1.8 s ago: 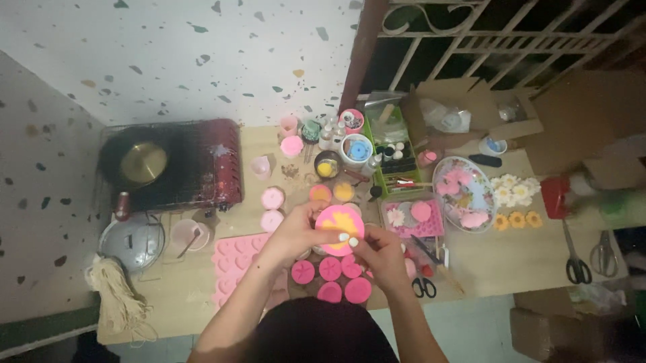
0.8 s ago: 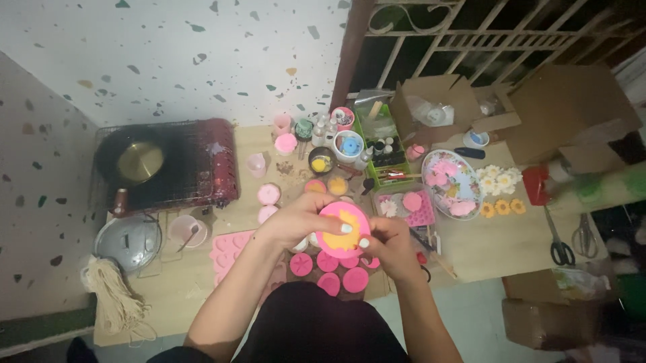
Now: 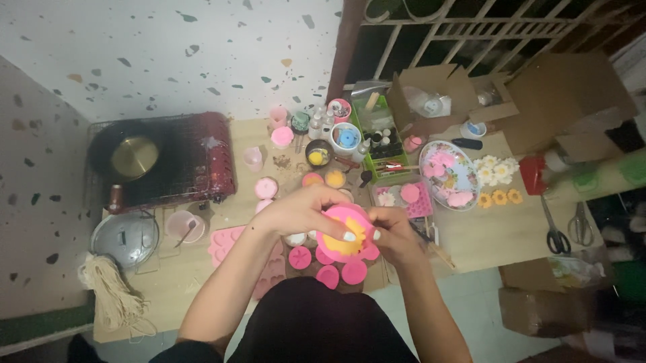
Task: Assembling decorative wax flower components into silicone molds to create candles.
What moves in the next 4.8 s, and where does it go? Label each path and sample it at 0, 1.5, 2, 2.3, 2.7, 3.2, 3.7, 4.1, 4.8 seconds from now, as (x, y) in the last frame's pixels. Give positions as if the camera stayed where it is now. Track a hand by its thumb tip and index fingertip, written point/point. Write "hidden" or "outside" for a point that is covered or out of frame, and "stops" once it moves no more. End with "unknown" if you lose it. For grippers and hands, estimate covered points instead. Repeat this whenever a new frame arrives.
round pink silicone flower mold: (344, 232) (355, 228) (351, 214) (351, 220) (352, 208) (356, 210) (349, 207) stops
yellow wax flower: (344, 235) (355, 228) (351, 214) (351, 220) (353, 207) (356, 210) (350, 206) (349, 202) (347, 207)
left hand: (347, 240)/(355, 226) (354, 234)/(360, 223) (353, 222)/(359, 203) (350, 228)/(359, 213) (355, 211)/(357, 195) (350, 204)/(361, 196) (352, 205)/(358, 199) (351, 201)/(355, 194) (342, 200)/(348, 193)
right hand: (372, 233)/(364, 230) (376, 223)/(361, 219) (368, 217)/(366, 218) (372, 218)/(369, 225) (365, 218)/(367, 215) (380, 212)/(367, 211) (368, 211)/(363, 215) (359, 214)/(358, 210) (359, 226)/(357, 214)

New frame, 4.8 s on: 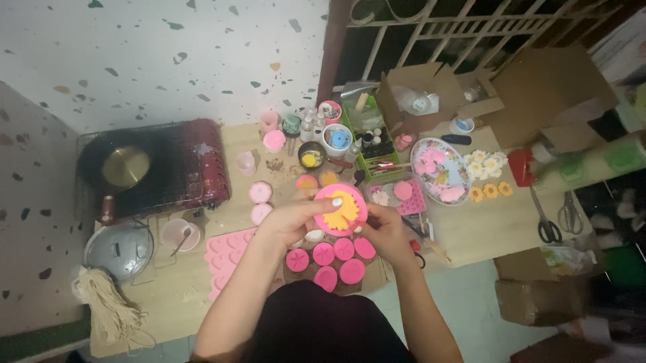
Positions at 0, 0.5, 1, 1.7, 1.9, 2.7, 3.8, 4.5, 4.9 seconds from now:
round pink silicone flower mold: (340, 210) (348, 207) (346, 207) (346, 209) (342, 206) (314, 205) (267, 216) (97, 303) (105, 295)
yellow wax flower: (340, 211) (349, 210) (350, 209) (350, 211) (374, 202) (436, 183) (513, 206) (508, 210) (508, 210)
left hand: (335, 204)/(340, 197) (333, 191)/(344, 191) (328, 191)/(340, 195) (331, 192)/(342, 195) (329, 194)/(338, 196) (298, 196)/(303, 195) (264, 221)/(261, 214) (63, 327)/(74, 307) (73, 310)/(87, 297)
right hand: (353, 229)/(350, 217) (336, 227)/(379, 193) (334, 229)/(378, 186) (337, 232)/(367, 195) (355, 226)/(388, 185) (432, 195)/(417, 184) (513, 215)/(506, 217) (273, 266)/(272, 265) (223, 296)/(220, 297)

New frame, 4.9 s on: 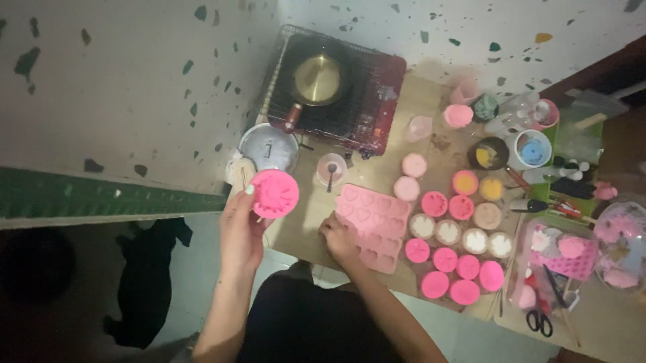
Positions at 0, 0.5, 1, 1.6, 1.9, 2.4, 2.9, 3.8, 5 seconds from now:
round pink silicone flower mold: (273, 194) (273, 193) (331, 189) (527, 263) (558, 295) (572, 314) (559, 316) (489, 255) (541, 287)
thin wooden skewer: (502, 300) (502, 300) (502, 300) hidden hidden hidden hidden (463, 298) outside
left hand: (247, 192)/(258, 185) (250, 186)/(263, 183) (311, 188)/(319, 179) (503, 254)/(520, 240) (536, 278)/(549, 266) (554, 295)/(563, 291) (540, 312)/(560, 294) (479, 253)/(488, 246) (528, 289)/(545, 266)
right hand: (324, 235)/(321, 233) (320, 229)/(318, 225) (368, 232)/(365, 221) (545, 291)/(617, 299) (569, 322)/outside (584, 335)/outside (570, 334)/outside (467, 314)/(471, 319) (566, 329)/(593, 349)

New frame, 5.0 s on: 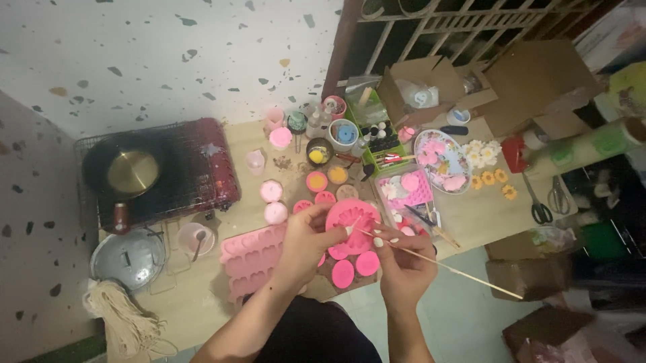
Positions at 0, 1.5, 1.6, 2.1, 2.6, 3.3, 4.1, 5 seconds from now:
round pink silicone flower mold: (352, 225) (355, 234) (354, 234) (363, 230) (360, 231) (361, 230) (359, 226) (302, 194)
thin wooden skewer: (442, 265) (400, 254) (451, 261) (348, 213) (374, 212) (372, 202) (391, 204) (303, 181)
left hand: (345, 233)/(348, 210) (349, 230)/(352, 223) (348, 228)/(349, 222) (351, 223)/(355, 220) (350, 221)/(355, 218) (351, 220)/(355, 219) (340, 211)/(348, 214) (264, 275)/(257, 275)
right hand: (379, 241)/(396, 242) (370, 245)/(376, 244) (378, 242)/(384, 241) (362, 240)/(363, 226) (368, 231)/(371, 229) (367, 229)/(372, 228) (382, 227)/(375, 232) (309, 191)/(304, 185)

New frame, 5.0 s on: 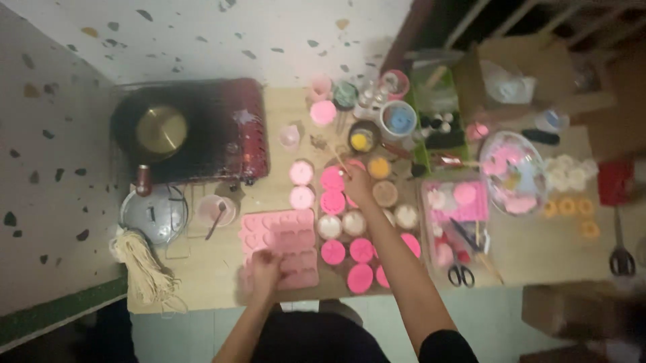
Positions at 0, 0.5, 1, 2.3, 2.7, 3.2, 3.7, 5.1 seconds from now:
round pink silicone flower mold: (334, 178) (320, 169) stops
pink silicone mold filled with yellow wax: (354, 166) (354, 166) (354, 166) (375, 171) (387, 209) (399, 240) (408, 235) (414, 230)
thin wooden skewer: (339, 160) (330, 147) (419, 263) hidden hidden hidden hidden hidden
left hand: (279, 254)/(272, 251) (271, 277)/(273, 277) (323, 217)/(319, 201) (365, 170)/(361, 156) (389, 212)/(389, 201) (403, 243)/(412, 231) (415, 239)/(417, 227) (423, 235)/(418, 222)
right hand: (344, 174)/(340, 165) (336, 157)/(334, 151) (410, 280)/(418, 266) (387, 190)/(384, 188) (397, 212)/(394, 221) (419, 249)/(409, 252) (413, 255)/(411, 245) (427, 226)/(420, 231)

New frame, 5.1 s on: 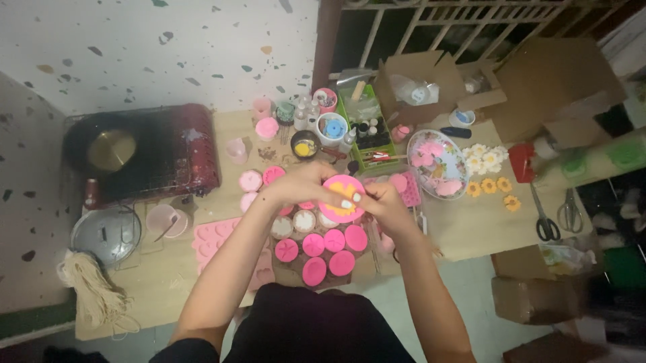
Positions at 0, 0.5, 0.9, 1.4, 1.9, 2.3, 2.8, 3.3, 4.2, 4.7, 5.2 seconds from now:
pink silicone mold filled with yellow wax: (342, 199) (347, 204) (341, 213) (309, 191) (312, 197) (326, 203) (343, 225) (348, 185) (356, 196) (355, 205) (350, 208)
left hand: (346, 198)/(346, 193) (345, 211)/(355, 201) (341, 221)/(347, 205) (313, 196)/(312, 190) (317, 202)/(317, 192) (327, 207)/(331, 195) (343, 236)/(355, 221) (351, 198)/(356, 184) (359, 202)/(362, 185) (347, 207)/(363, 192) (347, 205)/(357, 192)
right hand: (356, 197)/(353, 203) (366, 214)/(357, 215) (353, 220)/(354, 215) (328, 252)/(334, 224) (332, 248)/(343, 218) (359, 194)/(354, 202) (364, 227)/(359, 227) (399, 190)/(374, 199) (368, 211)/(367, 198) (375, 209)/(366, 212) (364, 212)/(362, 211)

